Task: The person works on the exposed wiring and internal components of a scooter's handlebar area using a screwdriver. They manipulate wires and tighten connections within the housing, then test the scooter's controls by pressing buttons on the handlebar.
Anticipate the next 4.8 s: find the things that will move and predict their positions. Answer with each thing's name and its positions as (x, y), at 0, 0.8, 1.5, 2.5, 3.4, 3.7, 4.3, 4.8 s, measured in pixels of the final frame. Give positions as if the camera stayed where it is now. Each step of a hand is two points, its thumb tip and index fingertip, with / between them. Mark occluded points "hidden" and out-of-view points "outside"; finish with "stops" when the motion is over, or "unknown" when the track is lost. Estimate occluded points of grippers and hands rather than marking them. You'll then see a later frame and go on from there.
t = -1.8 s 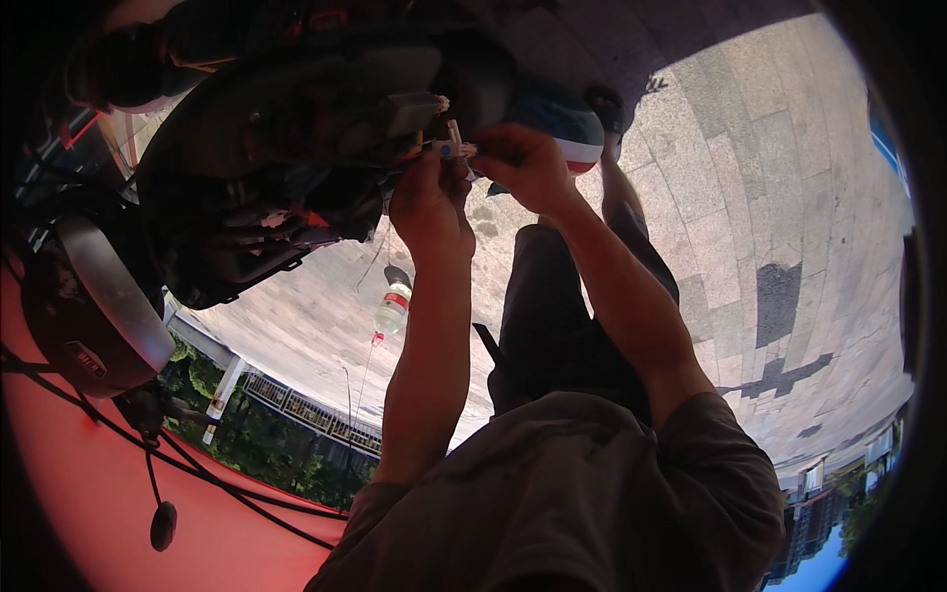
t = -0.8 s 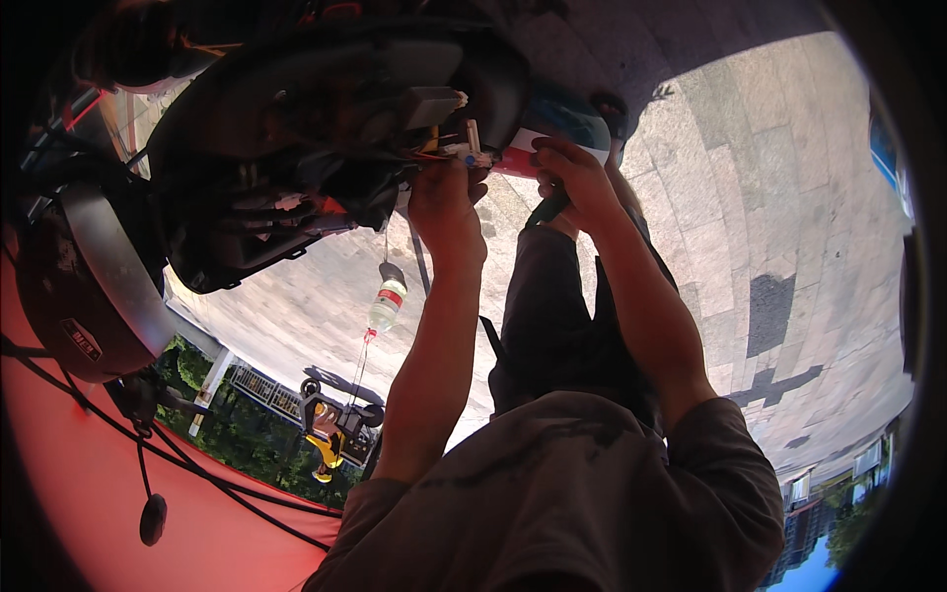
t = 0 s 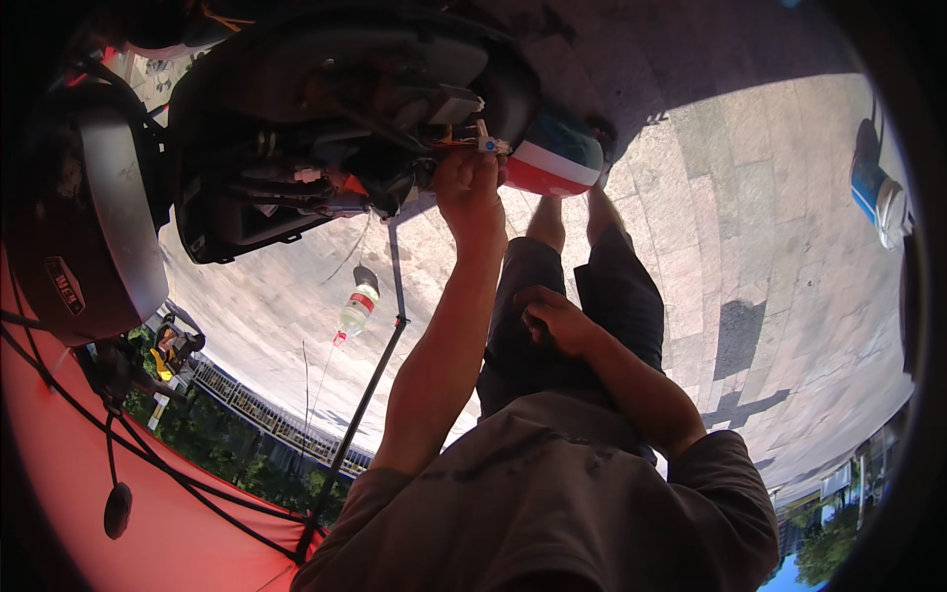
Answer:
dark-handled screwdriver: (539, 332) (574, 214) (626, 226) hidden hidden hidden hidden (259, 275)
left hand: (486, 158)/(480, 145) (481, 137)/(474, 130) (481, 149)/(486, 137) (343, 333)/(348, 328) (218, 253)/(217, 244) (230, 201)/(231, 173) (284, 171)/(304, 158) (311, 163)/(335, 149)
right hand: (530, 309)/(517, 304) (563, 178)/(552, 170) (619, 198)/(610, 192) (543, 86)/(561, 73) (371, 196)/(378, 193) (366, 243)/(377, 245) (349, 313)/(355, 307) (260, 269)/(268, 265)

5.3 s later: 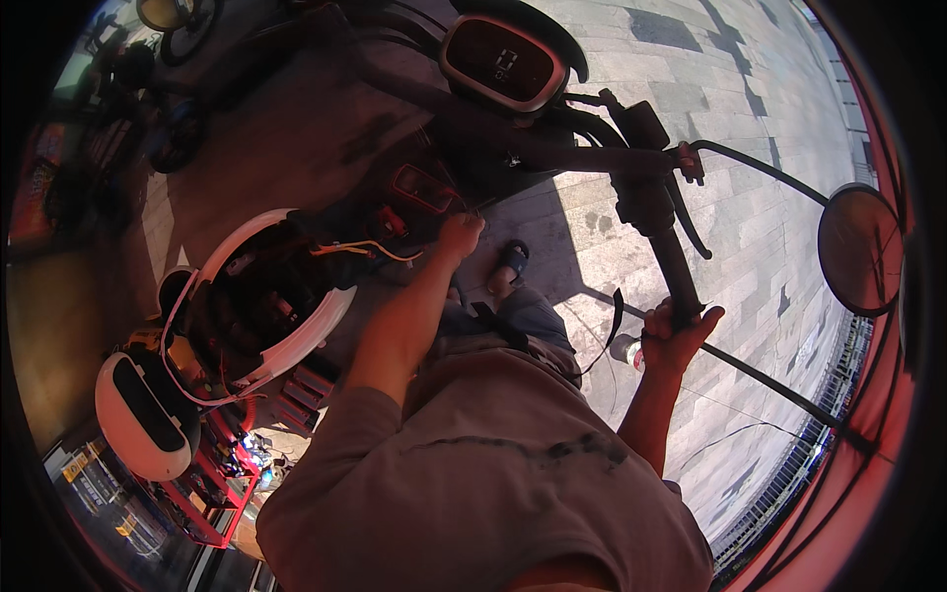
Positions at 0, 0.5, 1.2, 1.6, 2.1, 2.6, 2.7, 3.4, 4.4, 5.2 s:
dark-handled screwdriver: (623, 329) (663, 330) (663, 332) (650, 317) (628, 327) (612, 334) (603, 355) (598, 350) (566, 305) (609, 360)
keys with black fob: (512, 160) (512, 160) hidden hidden hidden hidden hidden (477, 224) (544, 330) (507, 345)
left hand: (481, 221)/(476, 226) (414, 283)/(409, 287) (532, 153)/(529, 139) (523, 153)/(518, 145) (527, 157)/(519, 150) (530, 154)/(517, 138) (530, 156)/(515, 140) (474, 198)/(482, 203) (548, 333)/(546, 310) (500, 335)/(501, 321)
right hand: (715, 301)/(675, 297) (691, 301)/(697, 283) (697, 304)/(690, 284) (693, 300)/(663, 293) (599, 378)/(594, 388) (605, 325)/(601, 334) (601, 344)/(597, 352) (597, 333)/(593, 340) (556, 320)/(555, 318) (603, 355)/(601, 360)

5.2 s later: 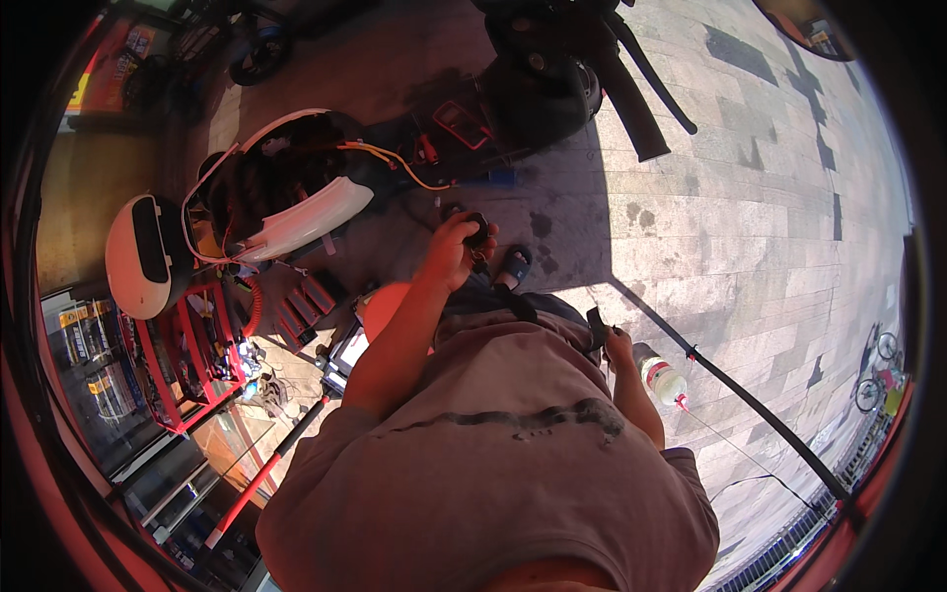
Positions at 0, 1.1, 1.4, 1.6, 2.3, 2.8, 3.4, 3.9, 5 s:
dark-handled screwdriver: (611, 336) (617, 320) (617, 333) (614, 334) (592, 276) (529, 266) (621, 229) (647, 223) (642, 230)
keys with black fob: (475, 232) (443, 251) hidden hidden hidden (415, 223) (402, 208) hidden (408, 236)
left hand: (473, 225)/(478, 214) (440, 247)/(446, 249) (415, 280)/(418, 293) (418, 275)/(421, 288) (422, 217)/(424, 223) (413, 215)/(414, 218) (407, 191)/(410, 193) (401, 221)/(404, 226) (411, 216)/(414, 222)
right hand: (605, 327)/(602, 334) (615, 303)/(611, 309) (613, 321)/(610, 325) (612, 322)/(608, 328) (582, 268)/(581, 272) (522, 260)/(532, 266) (668, 200)/(648, 205) (698, 182)/(677, 176) (695, 177)/(669, 183)

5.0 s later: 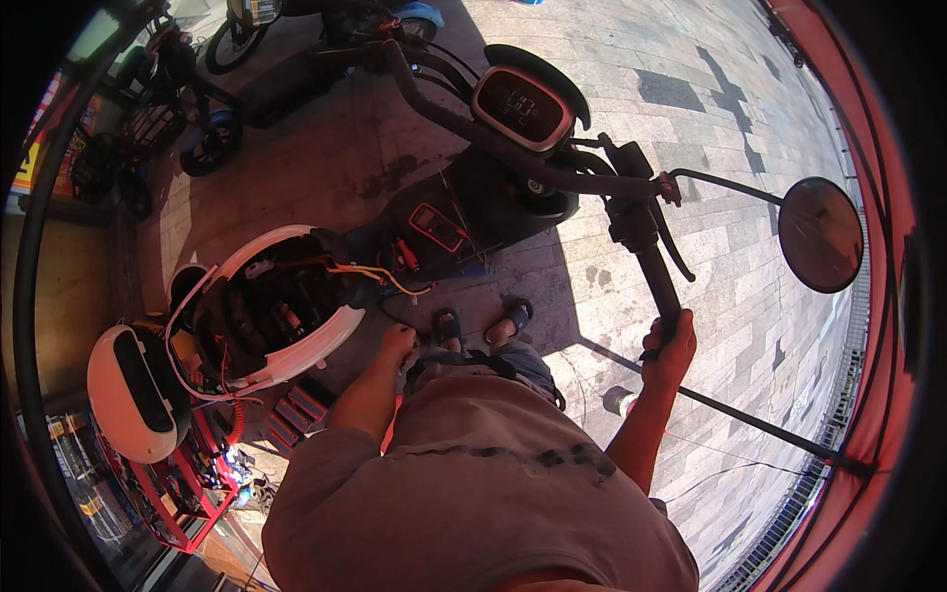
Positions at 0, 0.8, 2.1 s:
right hand: (690, 311)/(668, 313) (668, 314)/(679, 302) (669, 317)/(683, 304)

